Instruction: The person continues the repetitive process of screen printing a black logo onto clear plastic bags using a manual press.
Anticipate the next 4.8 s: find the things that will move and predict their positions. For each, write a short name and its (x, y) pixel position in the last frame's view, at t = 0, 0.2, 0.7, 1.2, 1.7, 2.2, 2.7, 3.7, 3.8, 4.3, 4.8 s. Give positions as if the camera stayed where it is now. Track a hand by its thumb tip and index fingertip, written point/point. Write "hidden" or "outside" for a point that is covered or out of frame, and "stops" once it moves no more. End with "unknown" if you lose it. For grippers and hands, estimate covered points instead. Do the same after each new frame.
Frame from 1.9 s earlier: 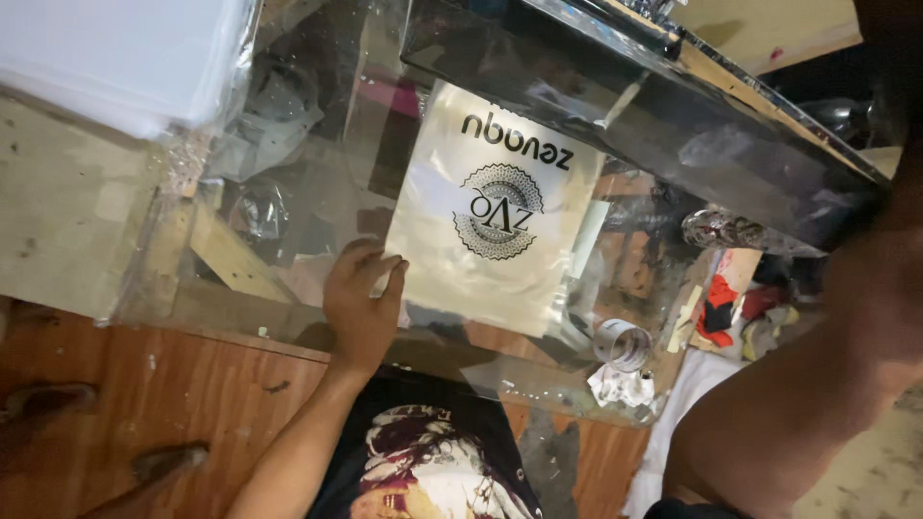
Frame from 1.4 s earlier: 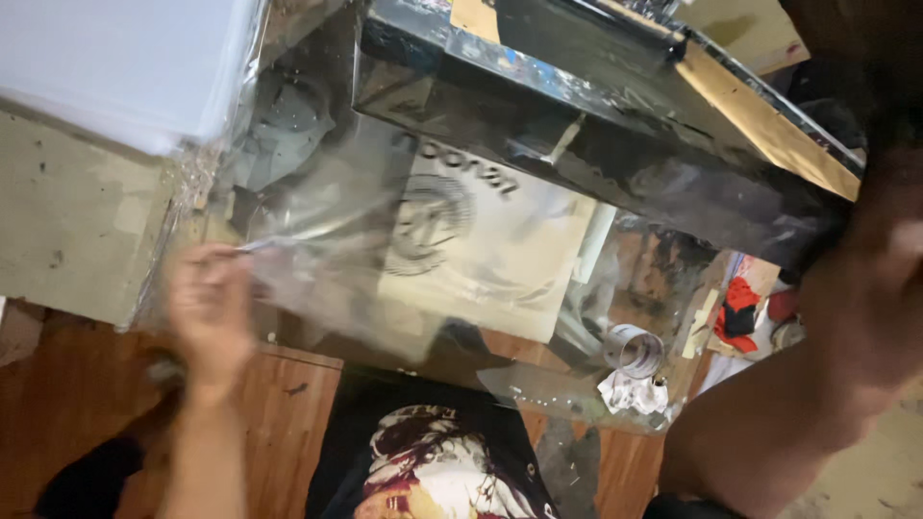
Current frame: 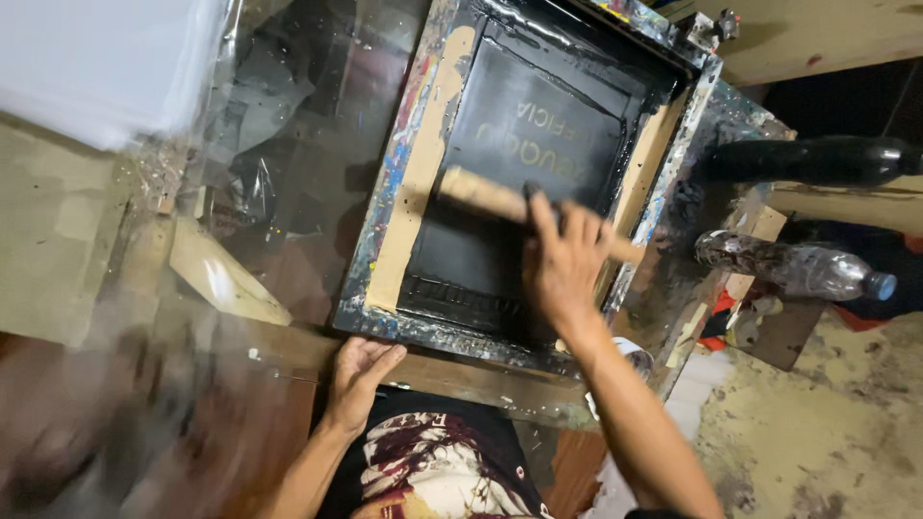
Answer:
paint-stained screen printing frame: (531, 176) (531, 176) (550, 171) (656, 116) (693, 106) (638, 142) (564, 180) (533, 180) stops
wooden squeegee: (537, 213) (577, 87) (590, 282) outside outside outside (604, 354) (534, 265) (527, 282) (521, 275) (590, 60)
clear plastic bag with logo: (511, 289) (511, 289) (511, 289) (511, 289) (502, 266) (338, 266) (233, 284) hidden hidden hidden hidden
left hand: (401, 357)/(385, 358) (400, 357)/(384, 362) (438, 432)/(427, 379) (401, 321)/(361, 274) (423, 313)/(416, 309) (190, 294)/(171, 293) (436, 425)/(381, 353) (413, 359)/(393, 342) (412, 355)/(394, 339) (409, 341)/(401, 336) (408, 351)/(412, 352)
right hand: (531, 246)/(538, 198) (566, 131)/(586, 62) (635, 317)/(646, 275) (908, 257)/outside outside outside (627, 393)/(650, 380) (533, 285)/(523, 258) (529, 299)/(520, 270) (515, 301)/(518, 261) (571, 102)/(598, 29)

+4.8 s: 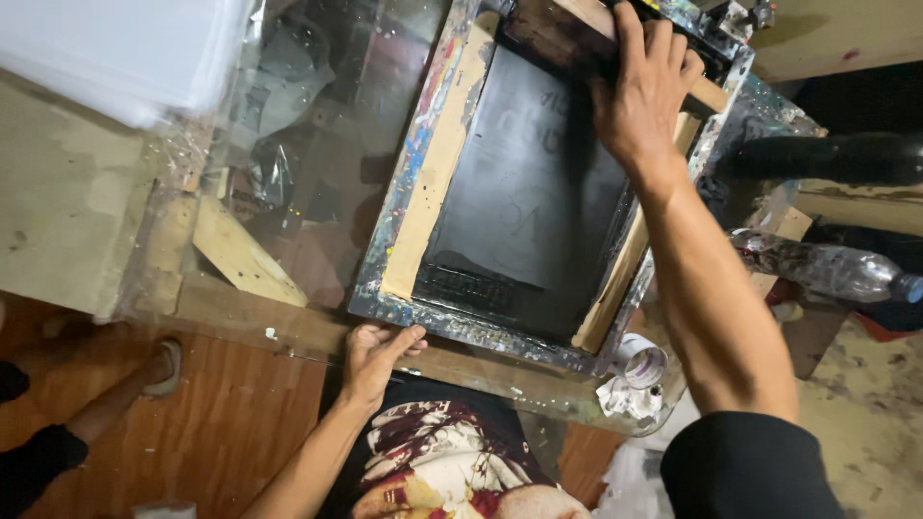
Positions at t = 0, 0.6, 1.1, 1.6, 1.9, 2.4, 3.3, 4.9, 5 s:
paint-stained screen printing frame: (548, 173) (619, 176) (704, 111) (683, 124) (665, 131) (605, 194) (540, 174) hidden (706, 165)
wooden squeegee: (613, 50) (788, 312) outside outside (920, 72) (676, 346) (537, 253) hidden outside
clear plastic bag with logo: (512, 346) (512, 346) (521, 227) (532, 239) (375, 233) (224, 248) (224, 248) hidden hidden
clear plastic bag with logo: hidden hidden hidden hidden (517, 263) hidden hidden (528, 236) (529, 239)
left hand: (421, 340)/(424, 340) (499, 425)/(505, 345) (412, 290)/(401, 281) (403, 291)/(406, 281) (191, 240)/(168, 228) (254, 358)/(173, 314) (422, 347)/(411, 332) (422, 291)/(417, 284) (422, 296)/(420, 286)
right hand: (592, 93)/(623, 19) (824, 353)/(896, 374) outside outside outside/(887, 330) (704, 383)/(754, 384) (532, 285)/(535, 240) unknown

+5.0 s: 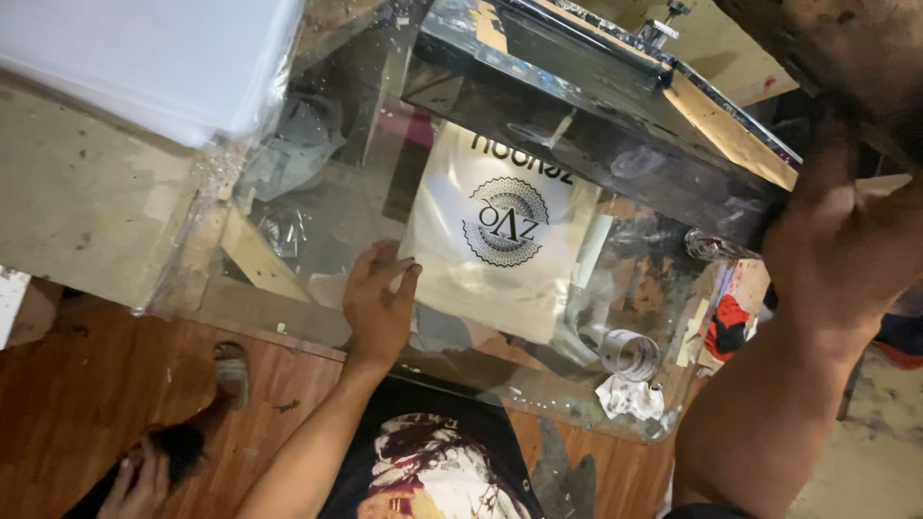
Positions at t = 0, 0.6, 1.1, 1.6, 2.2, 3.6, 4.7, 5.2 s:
paint-stained screen printing frame: (606, 104) (589, 128) (597, 126) (541, 162) (513, 174) (513, 174) (574, 139) (641, 125)
wooden squeegee: (836, 58) (809, 70) (779, 82) (579, 275) (578, 58) (532, 202) (740, 159) (838, 50)
clear plastic bag with logo: (503, 221) (503, 229) (371, 258) (197, 317) hidden hidden hidden hidden
clear plastic bag with logo: hidden hidden (499, 261) (499, 261) (499, 261) (499, 261) (499, 261) (500, 225)
left hand: (416, 278)/(414, 271) (426, 284)/(427, 271) (230, 277)/(221, 268) (455, 371)/(431, 340) (421, 347)/(405, 357) (425, 338)/(422, 337) (448, 296)/(428, 239) (406, 280)/(403, 279)
right hand: (846, 123)/(876, 101) (817, 144)/(890, 102) (799, 140)/(880, 110) (613, 300)/(624, 278) (578, 91)/(577, 49) (533, 234)/(530, 188) (780, 234)/(820, 189) (868, 164)/(879, 159)

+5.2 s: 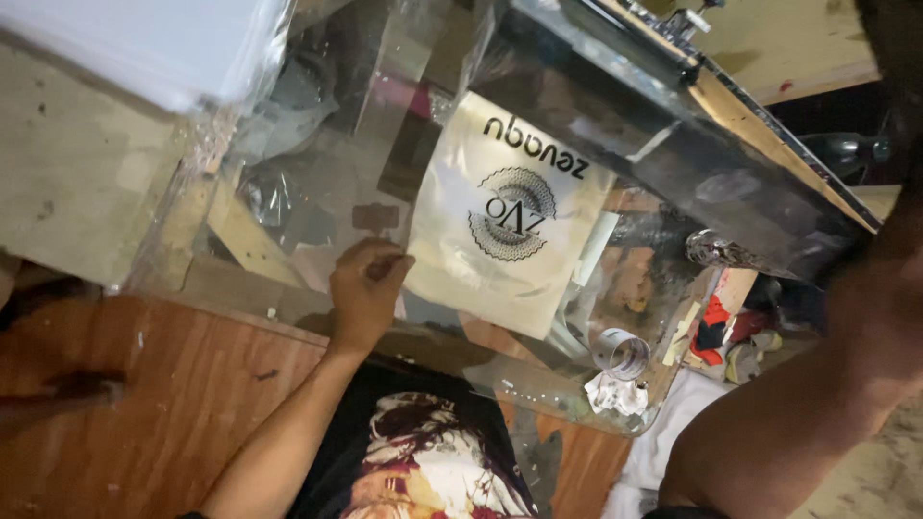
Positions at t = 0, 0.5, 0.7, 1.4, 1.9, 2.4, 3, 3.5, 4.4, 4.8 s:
paint-stained screen printing frame: (671, 123) (657, 96) (669, 88) (621, 117) (569, 147) (535, 167) (535, 167) (540, 169) (618, 106) (566, 168)
wooden squeegee: (897, 65) hidden hidden hidden (619, 259) (521, 270) (571, 104) (599, 146) (893, 116) (630, 266)
clear plastic bag with logo: (511, 215) (496, 209) (486, 221) (28, 144) (44, 152) stops
left hand: (411, 268)/(408, 267) (423, 273)/(436, 251) (373, 228)/(409, 267) outside (366, 343)/(344, 272) (397, 318)/(388, 312) (392, 325)/(381, 325) (403, 339)/(370, 350) (403, 272)/(378, 241) (475, 382)/(453, 313)
right hand: (910, 190)/(919, 184) (836, 221)/(843, 233) (731, 210)/(731, 255) unknown

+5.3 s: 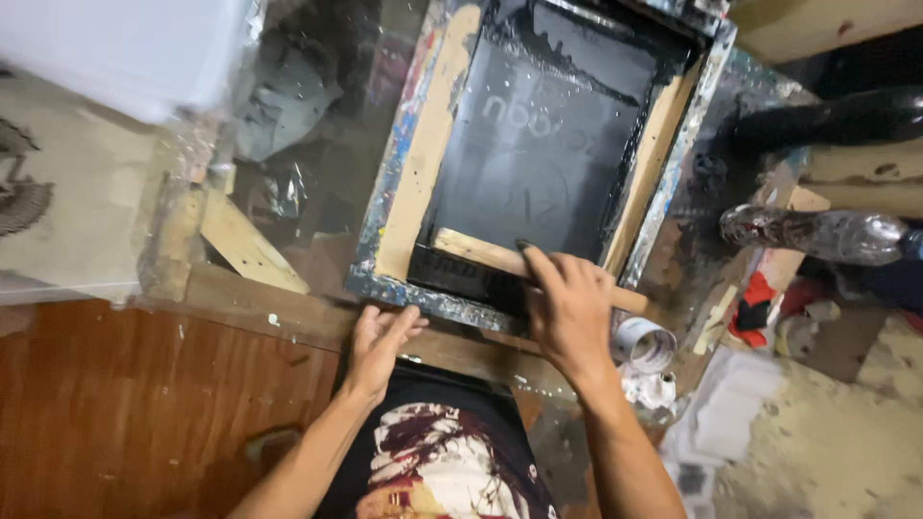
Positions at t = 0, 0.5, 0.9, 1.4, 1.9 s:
paint-stained screen printing frame: (545, 156) (545, 156) (545, 156) (578, 133) hidden
wooden squeegee: (539, 272) (549, 188) (598, 27) (633, 301) hidden
left hand: (416, 320)/(403, 314) (417, 331)/(410, 324) (412, 331)/(392, 340) (450, 408)/(447, 328) (401, 288)/(378, 254)
right hand: (537, 301)/(527, 259) (539, 225)/(546, 171) (578, 72)/outside (658, 326)/(704, 283) unknown

